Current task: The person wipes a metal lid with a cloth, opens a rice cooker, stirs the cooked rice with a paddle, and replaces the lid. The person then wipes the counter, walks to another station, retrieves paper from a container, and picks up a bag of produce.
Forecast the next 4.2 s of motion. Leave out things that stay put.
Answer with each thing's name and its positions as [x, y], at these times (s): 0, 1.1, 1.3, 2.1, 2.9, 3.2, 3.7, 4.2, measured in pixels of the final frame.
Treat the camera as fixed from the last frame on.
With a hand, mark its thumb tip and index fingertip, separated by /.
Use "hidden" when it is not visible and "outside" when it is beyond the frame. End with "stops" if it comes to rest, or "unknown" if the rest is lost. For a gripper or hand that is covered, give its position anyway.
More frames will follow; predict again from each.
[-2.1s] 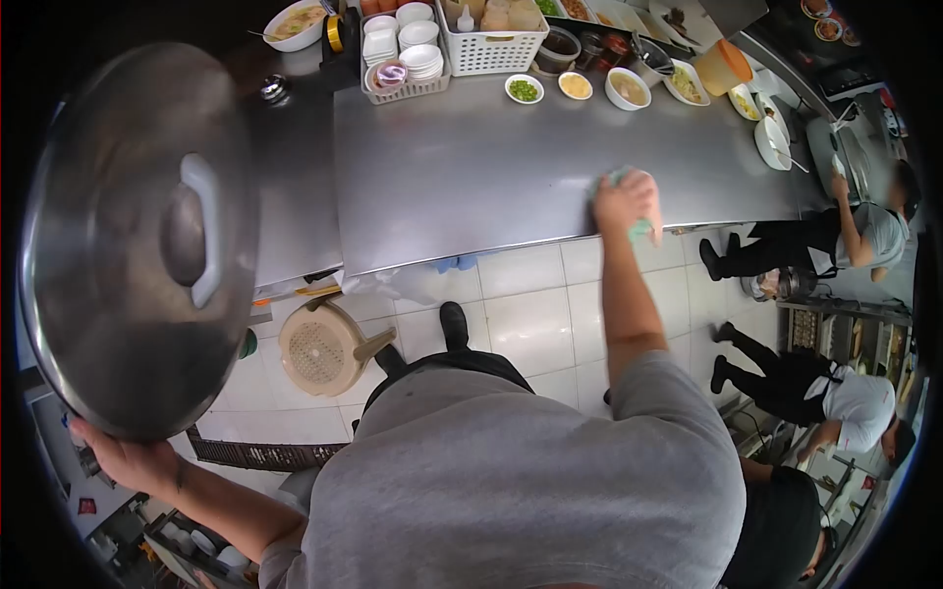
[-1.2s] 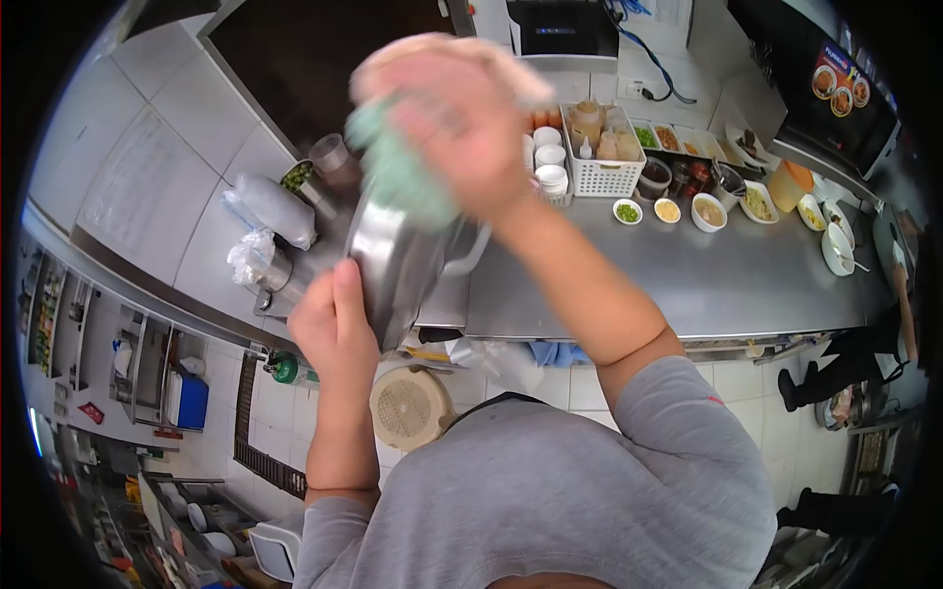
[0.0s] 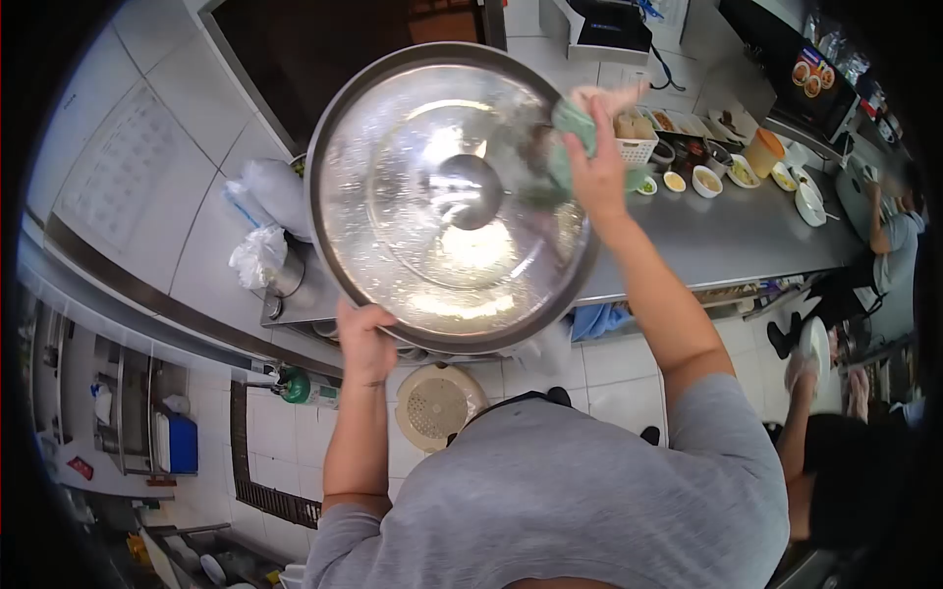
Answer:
round steel lid with pale handle: [454, 199] [699, 311] [740, 336] [759, 344] [686, 436] [636, 497] [682, 443] [666, 433]
green and pink cloths: [582, 133] [715, 254] [723, 312] [707, 394] [692, 448] [692, 451] [691, 457] [670, 449]
left hand: [390, 317]/[383, 270] [614, 370]/[632, 297] [681, 371]/[694, 305] [725, 340]/[733, 308] [676, 299]/[680, 294] [626, 268]/[627, 258] [634, 276]/[642, 267] [623, 267]/[631, 259]
right hand: [568, 139]/[600, 104] [721, 247]/[756, 222] [703, 318]/[743, 296] [712, 404]/[719, 390] [689, 441]/[681, 449] [632, 505]/[620, 509] [694, 452]/[683, 456] [664, 447]/[661, 449]

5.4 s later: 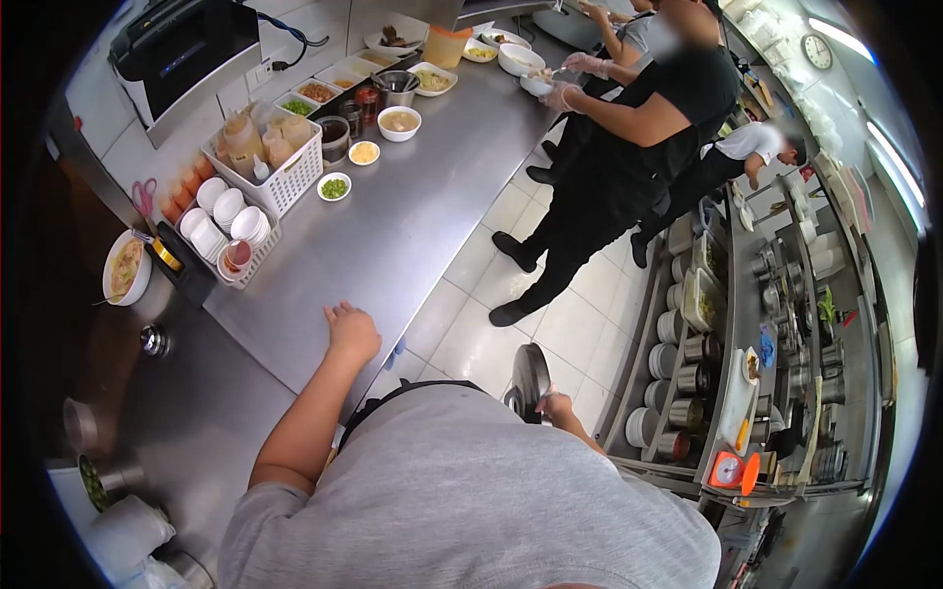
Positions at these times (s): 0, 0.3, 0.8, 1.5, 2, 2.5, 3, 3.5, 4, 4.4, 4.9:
round steel lid with pale handle: [530, 383] [532, 402] [535, 395] [529, 393] [530, 392] [537, 396] [532, 404] [536, 391] [535, 402] [527, 396] [518, 388]
left hand: [375, 336]/[353, 311] [377, 338]/[353, 311] [377, 335]/[355, 318] [377, 333]/[355, 320] [381, 313]/[364, 305] [424, 303]/[412, 283] [403, 314]/[401, 285] [406, 312]/[403, 286] [409, 319]/[401, 286] [407, 309]/[400, 284] [441, 333]/[440, 317]
right hand: [538, 405]/[539, 407] [546, 409]/[541, 422] [538, 419]/[541, 421] [536, 418]/[538, 420] [536, 413]/[536, 419] [541, 423]/[542, 427] [533, 431]/[536, 432] [545, 407]/[541, 415] [535, 421]/[541, 423] [534, 416]/[535, 416] [525, 401]/[533, 407]

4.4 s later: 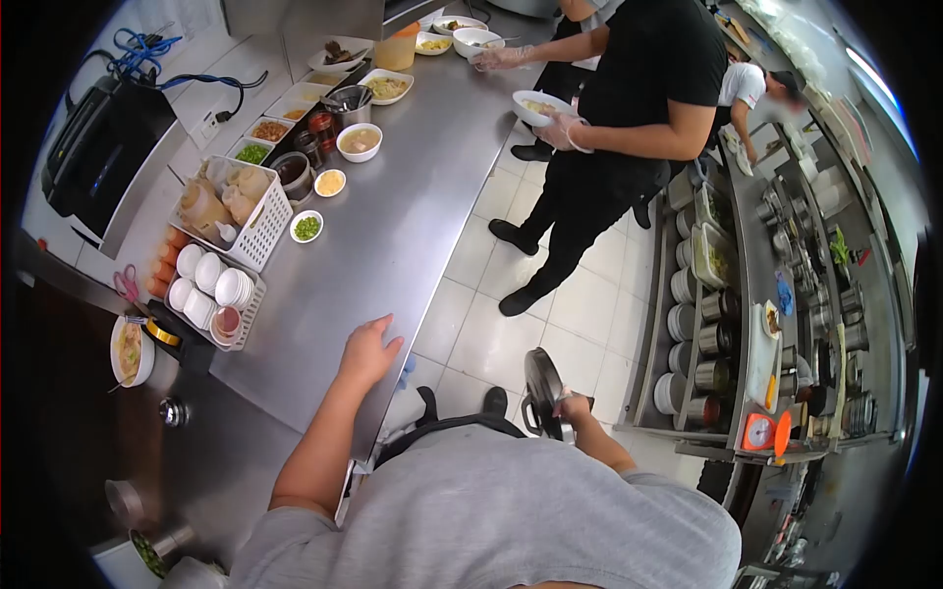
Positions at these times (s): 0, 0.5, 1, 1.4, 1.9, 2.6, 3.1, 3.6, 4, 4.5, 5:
round steel lid with pale handle: [545, 393] [535, 387] [558, 386] [548, 320] [563, 282] [573, 244] [606, 245] [600, 228] [600, 238] [594, 239] [608, 244]
green and pink cloths: hidden hidden hidden [580, 334] [571, 131] [444, 133] [492, 83] [510, 84] [491, 82] [354, 386] [489, 129]
left hand: [402, 343]/[390, 317] [439, 361]/[437, 343] [436, 355]/[433, 334] [552, 319]/[553, 274] [557, 244]/[540, 268] [464, 134]/[419, 116] [514, 84]/[507, 75] [524, 71]/[505, 67] [514, 94]/[500, 81] [348, 341]/[329, 361] [520, 150]/[502, 128]
right hand: [555, 412]/[556, 412] [545, 398]/[554, 403] [562, 384]/[560, 386] [581, 360]/[577, 342] [566, 156]/[562, 131] [604, 255]/[610, 257] [617, 222]/[624, 227] [620, 211]/[622, 214] [615, 224]/[622, 226] [611, 236]/[618, 236] [621, 235]/[630, 239]

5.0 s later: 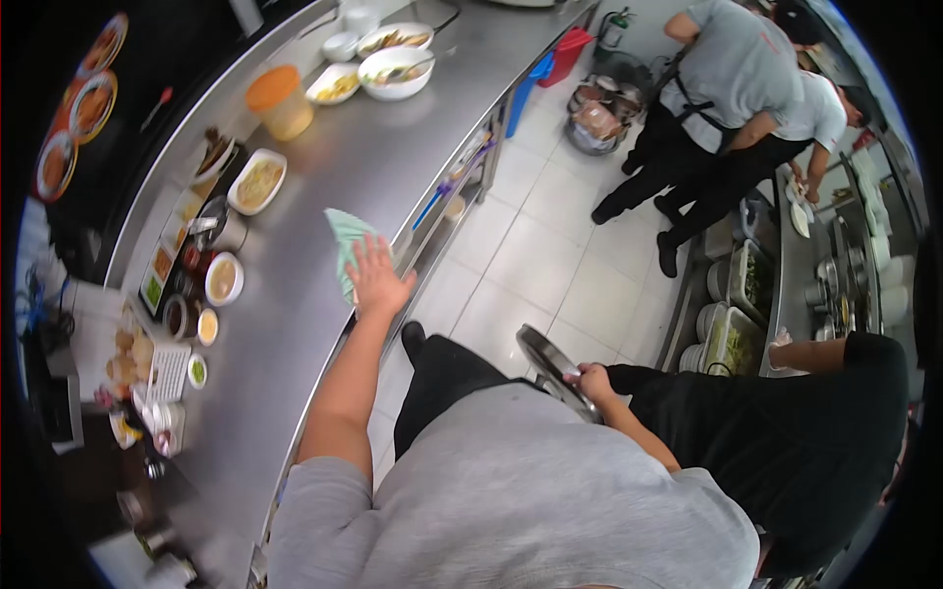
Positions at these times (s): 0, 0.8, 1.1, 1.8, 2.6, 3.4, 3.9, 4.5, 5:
round steel lid with pale handle: [556, 371] [590, 259] [603, 224] [654, 42] outside outside outside hidden hidden
green and pink cloths: [354, 250] [485, 65] [489, 39] [558, 9] [529, 16] [526, 12] [525, 14] [502, 26] [516, 23]
left hand: [402, 274]/[377, 241] [515, 80]/[492, 59] [506, 44]/[484, 30] [569, 32]/[568, 18] [537, 23]/[528, 18] [534, 21]/[524, 16] [533, 22]/[523, 18] [508, 31]/[498, 28] [523, 27]/[511, 23]
right hand: [564, 377]/[579, 380] [600, 256]/[608, 267] [617, 219]/[626, 231] [667, 23]/[670, 26] outside outside outside outside outside

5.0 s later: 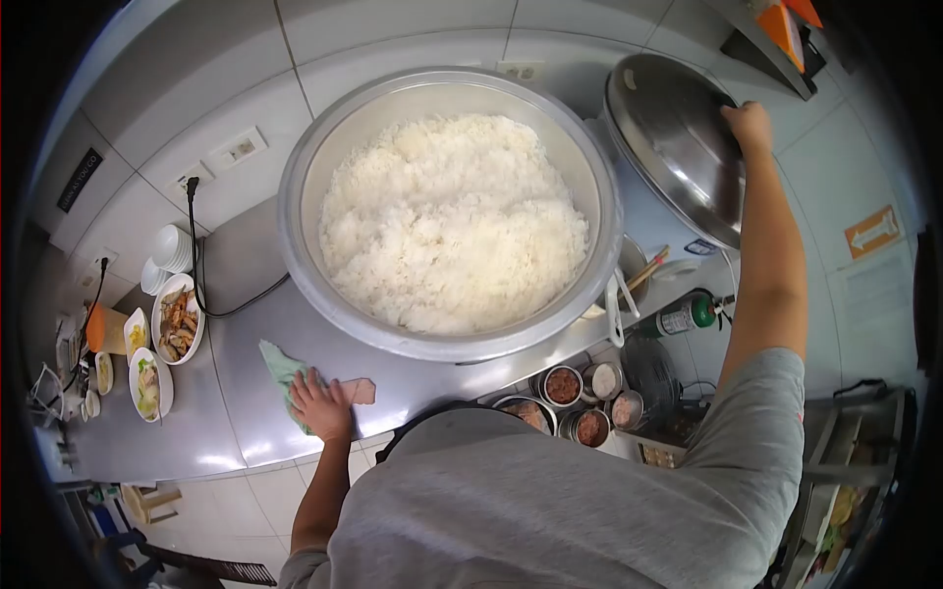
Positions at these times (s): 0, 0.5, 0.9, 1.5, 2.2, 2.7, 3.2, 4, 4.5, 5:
green and pink cloths: [306, 383] [310, 377] [311, 372] [304, 355] [289, 359] stops
domed steel lid with black handle: [682, 144] [669, 159] [674, 136] stops
white rice paddle: [613, 309] [613, 309] [613, 309] [637, 146] [521, 95] [487, 130] [476, 105] [569, 138] [559, 107] [593, 121]
left hand: [329, 385]/[308, 373] [333, 380]/[312, 368] [332, 380]/[311, 369] [329, 363]/[311, 346] [351, 358]/[312, 324] [392, 357]/[353, 312] [388, 359]/[348, 310] [384, 350]/[348, 310] [381, 353]/[352, 312] [369, 353]/[340, 305]
right hand: [722, 109]/[737, 115] [704, 111]/[716, 115] [625, 287]/[634, 275] [711, 222]/[701, 182] [517, 99]/[518, 98] [457, 156]/[454, 153] [462, 120]/[462, 120] [545, 151]/[543, 148] [535, 117]/[536, 116] [581, 141]/[580, 139]

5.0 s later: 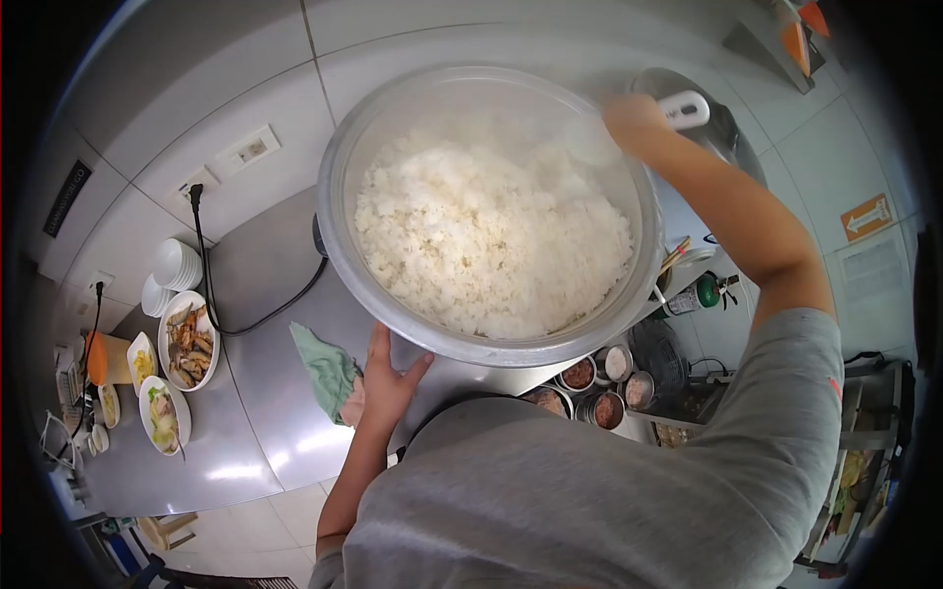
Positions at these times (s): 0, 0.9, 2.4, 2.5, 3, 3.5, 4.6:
white rice paddle: [634, 124] [552, 172] [582, 191] [602, 180] [605, 173] [606, 161] [595, 186]
left hand: [426, 362]/[390, 314] [409, 357]/[381, 319] [402, 370]/[379, 331] [389, 372]/[370, 337] [373, 381]/[358, 360] [372, 381]/[359, 360] [411, 359]/[390, 329]
right hand: [623, 142]/[621, 140] [548, 189]/[545, 185] [634, 221]/[620, 218] [631, 214]/[623, 211] [618, 192]/[622, 212] [633, 170]/[632, 147] [605, 202]/[607, 208]

